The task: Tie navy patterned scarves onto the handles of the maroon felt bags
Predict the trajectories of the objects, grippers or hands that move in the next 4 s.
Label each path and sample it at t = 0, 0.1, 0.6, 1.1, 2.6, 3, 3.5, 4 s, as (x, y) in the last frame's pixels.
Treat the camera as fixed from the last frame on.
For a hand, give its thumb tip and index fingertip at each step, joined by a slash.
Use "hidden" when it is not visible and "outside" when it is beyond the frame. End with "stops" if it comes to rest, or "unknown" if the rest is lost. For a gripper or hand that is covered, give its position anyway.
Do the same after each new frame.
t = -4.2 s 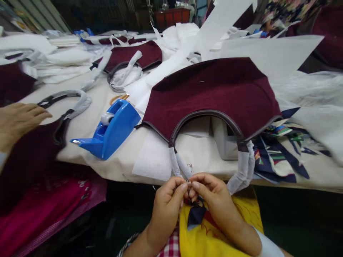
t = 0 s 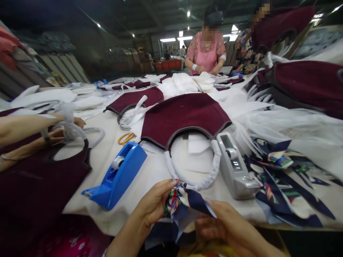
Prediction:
navy patterned scarf with black charm: (183, 204) (182, 217) (189, 227) (179, 242) (190, 252) (186, 247) (192, 253) (202, 246)
left hand: (178, 182)/(181, 185) (181, 189)/(186, 187) (191, 205)/(192, 190) (190, 217)/(195, 213) (186, 224)/(189, 203) (184, 222)/(187, 202) (187, 213)/(190, 221) (196, 214)/(198, 222)
right hand: (206, 200)/(197, 209) (204, 190)/(192, 195) (201, 185)/(194, 184) (203, 192)/(197, 194) (199, 206)/(196, 204) (201, 208)/(202, 209) (203, 206)/(204, 210) (199, 208)/(202, 213)

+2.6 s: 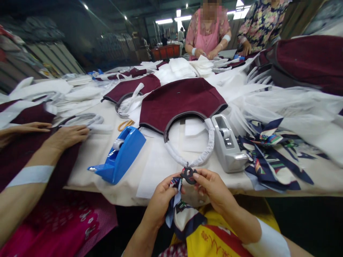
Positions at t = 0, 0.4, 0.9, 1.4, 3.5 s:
navy patterned scarf with black charm: (182, 208) (179, 206) (184, 209) (192, 205) hidden
left hand: (180, 190)/(183, 175) (178, 188)/(182, 175) (180, 181)/(184, 188) (188, 182)/(190, 188) unknown
right hand: (191, 174)/(189, 175) (193, 176)/(194, 179) (195, 176)/(196, 180) (191, 177)/(195, 182) (256, 108)/(253, 111)

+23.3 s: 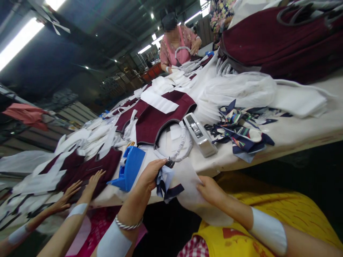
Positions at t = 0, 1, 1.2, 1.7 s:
navy patterned scarf with black charm: (167, 183) (177, 182) (175, 185) (175, 184)
white foam wrapping sheet: (194, 190) (185, 188) stops
left hand: (169, 161)/(171, 164) (172, 174)/(171, 166) (170, 173)/(169, 166) (169, 175)/(169, 167)
right hand: (198, 188)/(191, 189) (178, 167)/(176, 168) (176, 174)/(175, 170) (172, 175)/(173, 172)

